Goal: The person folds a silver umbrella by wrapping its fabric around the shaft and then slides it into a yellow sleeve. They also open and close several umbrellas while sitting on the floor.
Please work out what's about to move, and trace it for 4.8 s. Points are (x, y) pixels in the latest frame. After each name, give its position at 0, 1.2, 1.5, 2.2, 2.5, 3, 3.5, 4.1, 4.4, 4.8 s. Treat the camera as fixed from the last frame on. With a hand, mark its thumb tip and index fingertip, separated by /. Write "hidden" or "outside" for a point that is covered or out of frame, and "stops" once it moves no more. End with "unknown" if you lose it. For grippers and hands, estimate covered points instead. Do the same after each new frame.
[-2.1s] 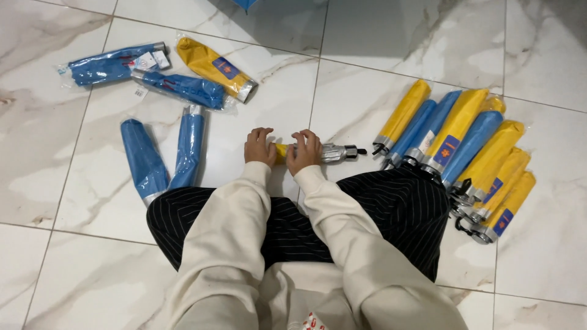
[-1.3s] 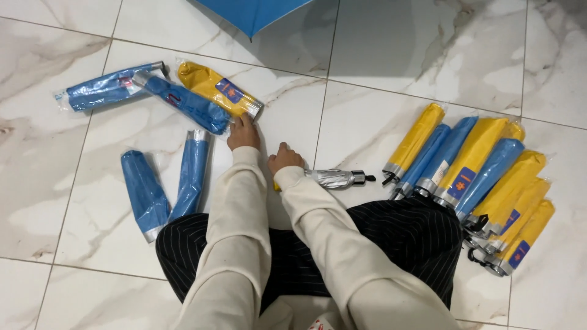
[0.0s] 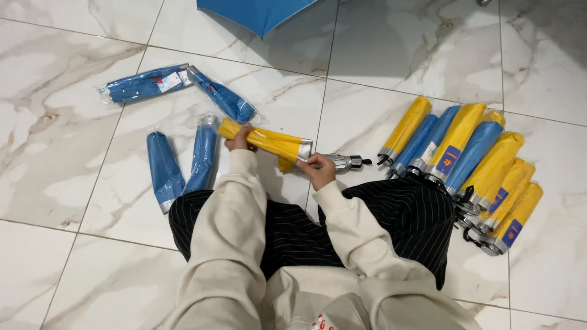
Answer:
silver and yellow folding umbrella: (328, 163) (328, 163) (328, 163) (328, 163) (323, 162) (326, 155) (330, 179) (333, 185) (331, 183) (328, 188)
yellow umbrella sleeve: (266, 141) (295, 140) (296, 156) (290, 165) (273, 162) (264, 162) (270, 159) (271, 152) stops
clear plastic wrapper: (240, 134) (221, 129) stops
left hand: (251, 124)/(232, 135) (299, 159)/(266, 143) (304, 161)/(271, 135) (308, 172)/(311, 148) (292, 165)/(288, 148) (282, 159)/(273, 149) (294, 162)/(293, 152) (296, 164)/(299, 156) (299, 165)/(298, 155) (299, 168)/(303, 157)
right hand: (297, 162)/(308, 163) (321, 161)/(332, 149) (317, 158)/(329, 153) (321, 182)/(320, 158) (324, 165)/(329, 141) (321, 157)/(321, 138) (319, 175)/(309, 159) (319, 168)/(306, 163) (320, 164)/(308, 163) (310, 178)/(308, 165)

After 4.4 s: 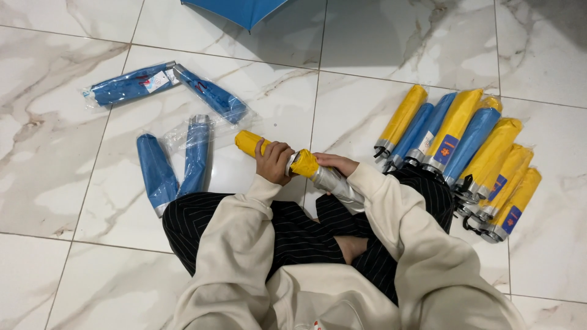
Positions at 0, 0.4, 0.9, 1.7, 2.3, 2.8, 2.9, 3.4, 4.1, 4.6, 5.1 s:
silver and yellow folding umbrella: (328, 180) (325, 185) (324, 174) (326, 169) (334, 179) (327, 170) (330, 171) (329, 169) (335, 153) (333, 156) (335, 161)
yellow umbrella sleeve: (261, 149) (262, 152) (281, 130) (269, 152) (273, 157) (273, 179) (272, 169) (275, 125) (314, 115) (305, 94) (313, 99)
left hand: (295, 163)/(293, 153) (295, 166)/(299, 154) (292, 171)/(303, 152) (298, 170)/(304, 152) (306, 169)/(305, 149) (306, 186)/(314, 161) (305, 186)/(314, 160) (312, 177)/(316, 155) (325, 156)/(323, 145) (319, 151)/(321, 153) (328, 138)/(321, 139)
right hand: (317, 161)/(304, 161) (306, 176)/(303, 162) (313, 178)/(308, 160) (317, 171)/(312, 154) (324, 157)/(311, 155) (319, 179)/(317, 154) (318, 182)/(314, 156) (320, 175)/(320, 146) (329, 150)/(337, 137) (328, 156)/(337, 141) (327, 164)/(344, 149)

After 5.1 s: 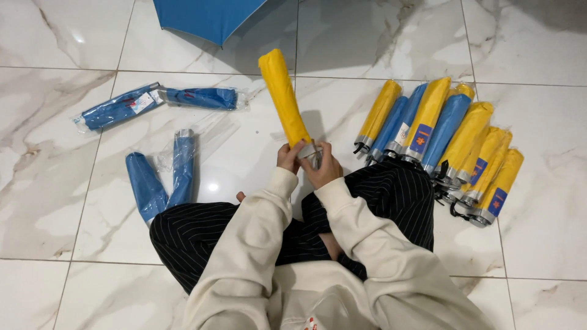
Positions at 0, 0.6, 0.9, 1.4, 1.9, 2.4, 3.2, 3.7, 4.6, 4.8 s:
silver and yellow folding umbrella: (314, 159) (321, 185) (310, 167) (317, 169) (323, 173) (309, 174) hidden hidden hidden hidden
yellow umbrella sleeve: (285, 101) (289, 116) (257, 102) (293, 115) (316, 144) (311, 140) (308, 146) (309, 142) (310, 142) (308, 136)
clear plastic wrapper: (202, 138) (202, 138) (202, 138) (202, 138) (202, 138) (202, 138) (202, 138) (200, 140) (256, 168) (254, 169)
left hand: (305, 137)/(301, 139) (313, 156)/(324, 158) (305, 145)/(298, 134) (327, 151)/(316, 148) (327, 185)/(315, 178) (311, 180)/(299, 161) (252, 150)/(246, 138) (214, 148)/(204, 114) (275, 161)/(272, 140) (273, 163)/(271, 142)
right hand: (302, 161)/(318, 145) (323, 161)/(313, 188) (313, 176)/(318, 160) (339, 154)/(339, 154) (337, 157)/(331, 158) (311, 177)/(315, 165) (309, 175)/(321, 162) (303, 169)/(307, 154) (307, 152)/(318, 138) (304, 150)/(317, 133)

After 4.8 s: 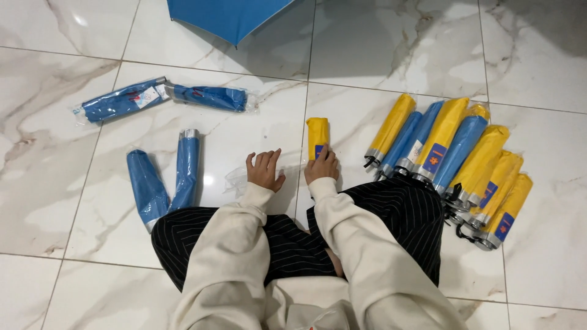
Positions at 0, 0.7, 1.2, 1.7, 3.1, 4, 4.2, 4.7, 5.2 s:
yellow umbrella sleeve: (318, 147) (329, 156) (332, 172) (330, 181) (339, 186) (334, 183) (329, 180) (322, 179) (316, 175)
clear plastic wrapper: (261, 178) (252, 170) (255, 167) (256, 166) (261, 154) (249, 177) (251, 169) (249, 170) (257, 170)
left hand: (280, 172)/(280, 150) (266, 164)/(263, 155) (273, 166)/(273, 151) (288, 179)/(295, 162) (314, 174)/(320, 162) (299, 196)/(302, 172) (301, 185)/(305, 164) stops
right hand: (313, 161)/(327, 145) (325, 168)/(333, 139) (341, 184)/(315, 159) (341, 192)/(313, 168) (343, 192)/(323, 164) (326, 186)/(311, 174) (326, 188)/(310, 168) (321, 188)/(311, 175) (340, 184)/(348, 154)

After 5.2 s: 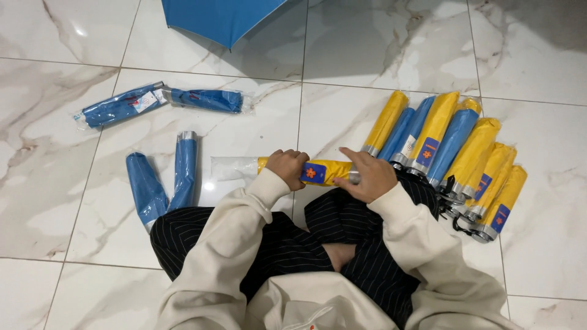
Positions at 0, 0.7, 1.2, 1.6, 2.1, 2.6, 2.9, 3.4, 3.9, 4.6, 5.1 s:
silver and yellow folding umbrella: hidden (309, 154) (324, 143) (322, 147) (319, 149) (314, 152) (315, 157) (316, 162) (314, 168) (312, 175) (311, 168)
yellow umbrella sleeve: (312, 171) (307, 168) (317, 171) (319, 174) (315, 179) (312, 176) (312, 178) (315, 185) (306, 187) stops
clear plastic wrapper: (254, 169) (306, 172) (317, 172) (318, 174) (314, 180) (310, 176) (311, 179) (314, 185) (306, 187) stops
left hand: (301, 184)/(305, 161) (326, 171)/(310, 136) (317, 159)/(317, 158) (321, 164)/(317, 170) (315, 171)/(315, 166) (304, 166)/(297, 151) (302, 166)/(302, 156) (304, 172)/(306, 158) (301, 161)/(302, 160) (297, 179)/(296, 159) (297, 168)/(299, 162)
right hand: (335, 179)/(341, 150) (318, 155)/(318, 141) (336, 142)/(331, 135) (332, 147)/(333, 133) (316, 151)/(317, 160) (326, 154)/(324, 146) (327, 166)/(328, 152) (332, 166)/(333, 152) (322, 179)/(325, 160) (323, 178)/(322, 161) (322, 169)/(323, 161)

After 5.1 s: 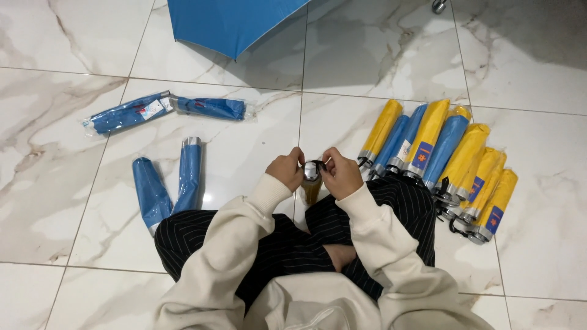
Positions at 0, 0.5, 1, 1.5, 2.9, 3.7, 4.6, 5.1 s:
silver and yellow folding umbrella: (313, 171) (313, 172) (309, 164) (319, 170) (313, 165) (309, 168) (306, 161) (329, 168)
yellow umbrella sleeve: (311, 190) (310, 185) (307, 181) (315, 183) (306, 182) (305, 189) (301, 179) (319, 178)
clear plastic wrapper: (310, 191) (309, 186) (306, 182) (315, 184) (305, 183) (305, 189) (300, 180) (316, 180)
left hand: (300, 170)/(301, 165) (297, 170)/(299, 163) (293, 164)/(295, 163) (309, 186)/(309, 182) (303, 172)/(301, 172) (296, 184)/(293, 176) (292, 170)/(291, 169) (313, 169)/(306, 149)

